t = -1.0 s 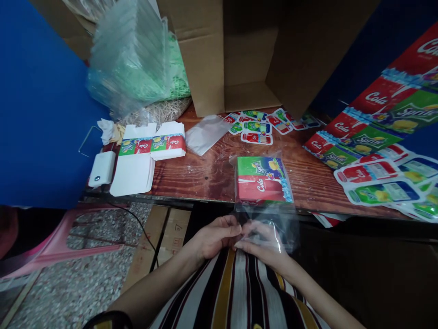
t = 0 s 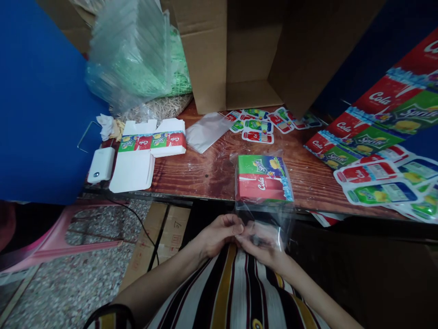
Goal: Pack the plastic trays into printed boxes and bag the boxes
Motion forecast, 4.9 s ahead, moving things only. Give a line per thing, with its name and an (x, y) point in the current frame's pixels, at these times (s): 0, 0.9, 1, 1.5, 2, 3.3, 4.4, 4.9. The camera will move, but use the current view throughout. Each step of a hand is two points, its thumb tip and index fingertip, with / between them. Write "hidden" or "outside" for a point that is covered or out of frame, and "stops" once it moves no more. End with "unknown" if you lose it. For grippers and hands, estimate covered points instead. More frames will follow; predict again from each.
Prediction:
Cola/Sprite printed box: (264, 178) (264, 178) (264, 178) (264, 178) (264, 178) (264, 159) stops
clear plastic bag: (264, 210) (264, 201) (265, 201) (264, 194) (266, 197) (264, 165) (263, 159) (263, 158)
left hand: (244, 228)/(238, 228) (244, 225)/(236, 229) (243, 223)/(238, 228) (242, 219)/(235, 224) (239, 231)/(230, 234) (238, 168)/(234, 173) (246, 159)/(239, 145) (246, 158)/(239, 151)

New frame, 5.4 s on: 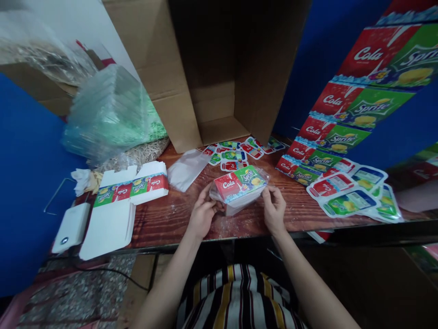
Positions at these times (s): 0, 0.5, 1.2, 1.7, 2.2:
Cola/Sprite printed box: (240, 188) (240, 188) (232, 197) (256, 231) (252, 239)
clear plastic bag: (240, 193) (239, 193) (238, 201) (269, 231) (263, 243)
left hand: (215, 201)/(213, 188) (217, 192)/(215, 197) unknown
right hand: (266, 190)/(262, 190) (269, 190)/(263, 193) (287, 190)/(256, 182) (298, 222)/(282, 225) (291, 226)/(284, 219)

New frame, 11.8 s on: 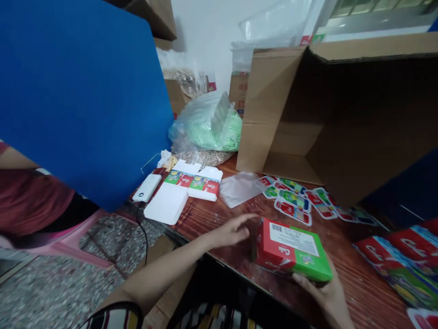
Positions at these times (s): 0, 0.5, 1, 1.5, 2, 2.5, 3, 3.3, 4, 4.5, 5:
Cola/Sprite printed box: (293, 250) (276, 246) (275, 247) (288, 254) stops
clear plastic bag: (241, 188) (241, 188) (243, 187) (244, 179) (251, 180) (245, 195) (264, 195) (275, 203) (293, 256) (287, 236) (265, 244)
left hand: (252, 233)/(257, 213) (224, 192)/(224, 191) (241, 198)/(238, 196) (242, 171)/(237, 174) (267, 140)/(264, 146) (252, 153)/(250, 157) (275, 203)/(266, 177) (292, 200)/(297, 177) (302, 203)/(291, 202) (304, 227)/(314, 225) (281, 212)/(273, 214)
right hand: (293, 271)/(309, 246) (279, 261)/(275, 232) (276, 262)/(273, 232) (290, 253)/(289, 223) (290, 185)/(281, 190) (273, 180)/(278, 176) (292, 188)/(293, 183) (294, 195)/(293, 192) (336, 201)/(327, 192) (346, 209)/(332, 206) (352, 232)/(343, 223)

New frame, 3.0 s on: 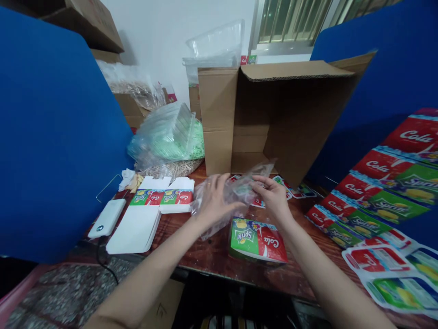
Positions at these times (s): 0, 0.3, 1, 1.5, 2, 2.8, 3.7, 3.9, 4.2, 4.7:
clear plastic bag: (231, 194) (239, 199) (260, 241) (250, 225) (234, 239) outside (253, 324) (243, 293) (246, 238) (260, 239)
left hand: (240, 199)/(230, 177) (251, 193)/(251, 173) (259, 193)/(251, 195) (259, 214)/(267, 210) (240, 207)/(235, 210) (265, 270)/(264, 281) (229, 269)/(231, 256) (236, 238)/(232, 230) (239, 215)/(234, 209) (237, 211)/(232, 211)
right hand: (250, 183)/(251, 178) (251, 189)/(251, 186) (279, 186)/(272, 181) (284, 191)/(276, 191) (292, 208)/(285, 202) (270, 314)/(259, 273) (287, 281)/(286, 289) (287, 253)/(286, 257) (275, 224)/(277, 227) (274, 224)/(278, 229)

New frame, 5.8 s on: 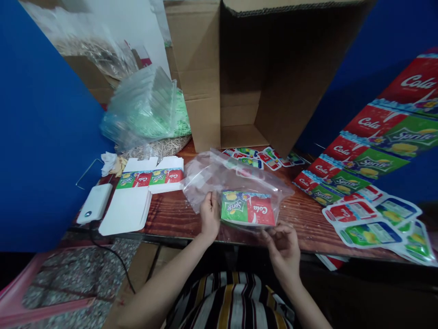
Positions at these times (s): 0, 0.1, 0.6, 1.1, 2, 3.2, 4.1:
Cola/Sprite printed box: (248, 209) (248, 209) (248, 209) (248, 209) (248, 209) (249, 208) (257, 223)
clear plastic bag: (246, 194) (246, 194) (249, 196) (248, 197) (249, 202) (249, 213) (255, 247)
left hand: (216, 192)/(218, 203) (214, 193)/(217, 204) (212, 203)/(216, 209) (212, 199)/(217, 203) (237, 229)/(219, 191) (238, 233)/(223, 192) (237, 213)/(241, 215)
right hand: (266, 232)/(275, 232) (266, 233)/(275, 234) (262, 233)/(272, 234) (262, 233)/(267, 226) (257, 228)/(257, 208) (255, 228)/(260, 204) (283, 216)/(260, 216)

